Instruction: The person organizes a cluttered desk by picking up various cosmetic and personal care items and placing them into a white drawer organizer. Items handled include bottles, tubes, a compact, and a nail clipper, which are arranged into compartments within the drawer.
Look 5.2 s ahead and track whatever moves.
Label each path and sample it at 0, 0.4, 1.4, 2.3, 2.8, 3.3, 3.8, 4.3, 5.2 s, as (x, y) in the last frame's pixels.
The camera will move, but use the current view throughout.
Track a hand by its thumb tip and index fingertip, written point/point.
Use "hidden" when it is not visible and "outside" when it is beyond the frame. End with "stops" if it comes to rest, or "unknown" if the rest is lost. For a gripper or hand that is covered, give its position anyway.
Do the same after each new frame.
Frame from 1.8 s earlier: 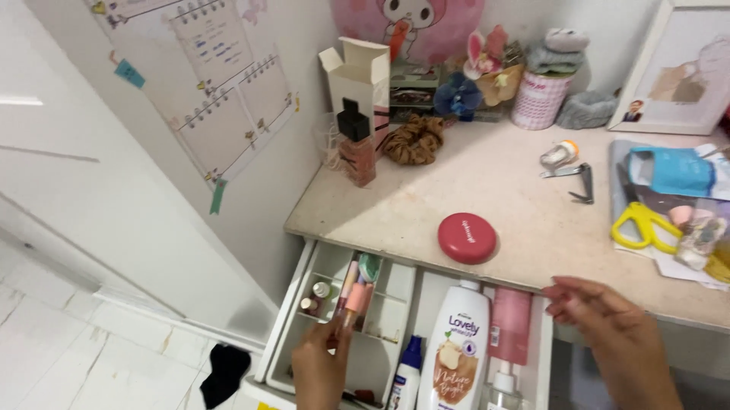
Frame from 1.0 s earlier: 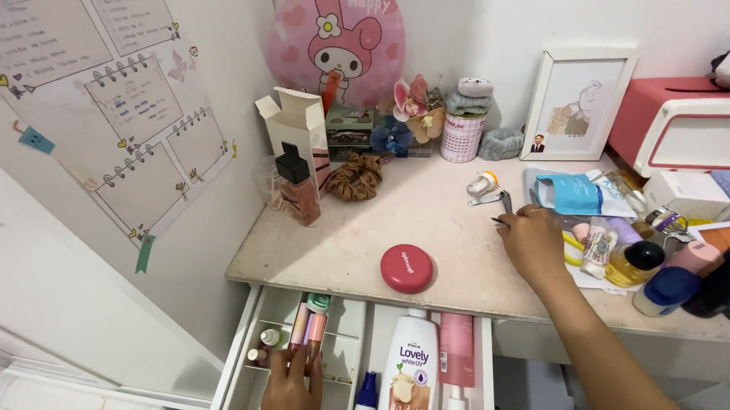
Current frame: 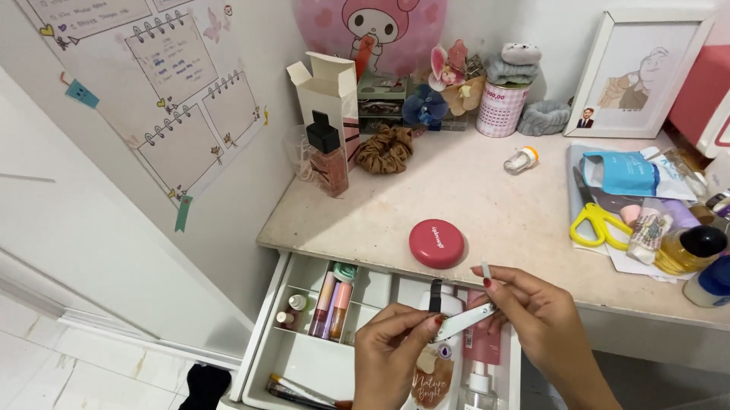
silver nail clipper: (460, 320) (453, 318) (447, 310) (416, 296) (430, 308) (438, 332) (455, 356) (460, 335) (462, 321)
left hand: (438, 323)/(440, 312) (432, 314)/(439, 309) (427, 305)/(430, 312) (402, 286)/(409, 299) (422, 308)/(422, 320) (434, 320)/(436, 347) (454, 345)/(437, 375) (461, 372)/(467, 330) (441, 338)/(453, 330)
right hand: (492, 288)/(474, 270) (485, 292)/(469, 265) (483, 290)/(472, 253) (465, 310)/(453, 310) (449, 328)/(441, 331) (452, 348)/(440, 307) (456, 377)/(426, 323) (462, 341)/(455, 315) (459, 325)/(451, 311)

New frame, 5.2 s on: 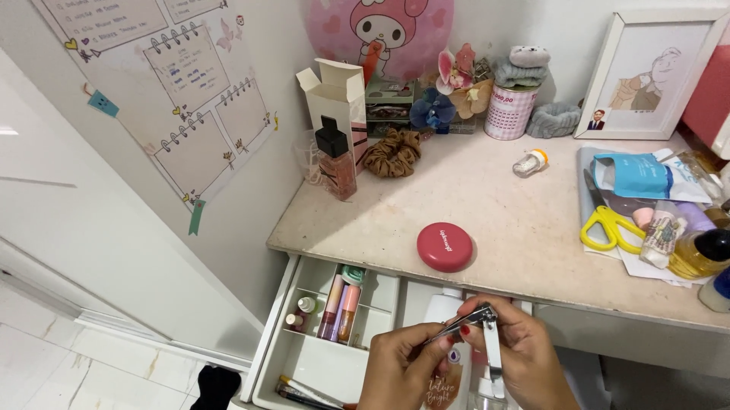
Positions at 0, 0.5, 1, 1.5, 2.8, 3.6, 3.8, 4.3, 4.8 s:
silver nail clipper: (470, 323) (461, 317) (442, 303) (433, 333) (428, 321) (423, 323) (440, 308) (377, 300) (299, 291)
left hand: (449, 341)/(460, 333) (438, 333)/(454, 340) (433, 325)/(442, 316) (443, 344)/(441, 328) (439, 335)/(441, 332) (434, 334)/(429, 315) (420, 326)/(417, 298) (370, 316)/(368, 290) (304, 293)/(301, 285)
right hand: (467, 328)/(459, 313) (469, 330)/(450, 286) (470, 320)/(454, 325) (462, 319)/(466, 351) (452, 343)/(443, 310) (453, 349)/(447, 319) (472, 322)/(463, 295) (397, 305)/(395, 283) (400, 337)/(391, 316)

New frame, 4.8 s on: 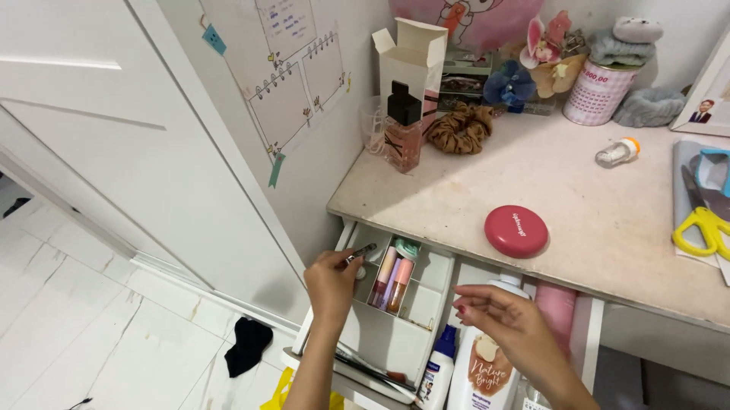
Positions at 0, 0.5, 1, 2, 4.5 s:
silver nail clipper: (357, 255) (366, 252) (375, 248) stops
round red compact: (516, 231) (516, 231) (516, 231) (503, 267) (399, 351)
small clear bottle with orange cap: (617, 153) (617, 153) (617, 153) (617, 153) (593, 171)
left hand: (360, 258)/(356, 250) (368, 256)/(371, 244) (365, 255)/(368, 246) (448, 274)/(448, 253) (387, 322)/(372, 307)
right hand: (463, 313)/(452, 291) (494, 318)/(481, 299) (492, 319)/(482, 305) (490, 306)/(533, 216) (591, 182)/(596, 162)

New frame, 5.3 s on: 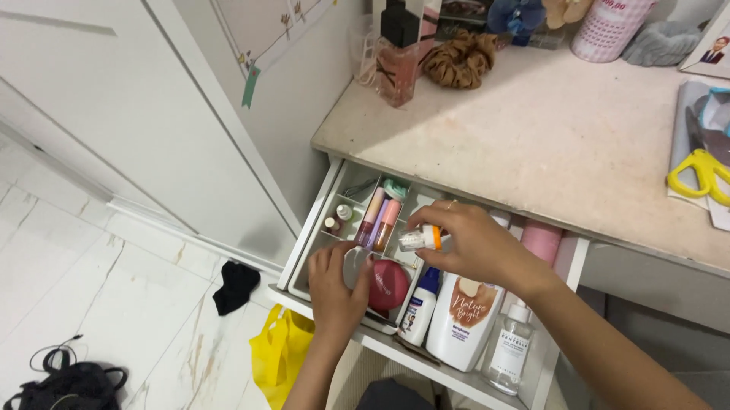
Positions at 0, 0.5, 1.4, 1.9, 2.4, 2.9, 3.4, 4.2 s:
small clear bottle with orange cap: (421, 238) (371, 243) (340, 223) (342, 218) (349, 225) (356, 231) (355, 242) (355, 242)
left hand: (367, 260)/(357, 245) (320, 253)/(320, 236) (331, 246)/(329, 217) (334, 228)/(336, 209) (341, 218)/(350, 204) (346, 222)/(352, 215) (422, 316)/(421, 257) (417, 374)/(469, 304)
right hand: (419, 255)/(410, 233) (374, 265)/(371, 235) (344, 235)/(338, 218) (354, 226)/(345, 211) (359, 239)/(350, 219) (361, 285)/(362, 254) (426, 386)/(414, 331) (439, 379)/(442, 320)

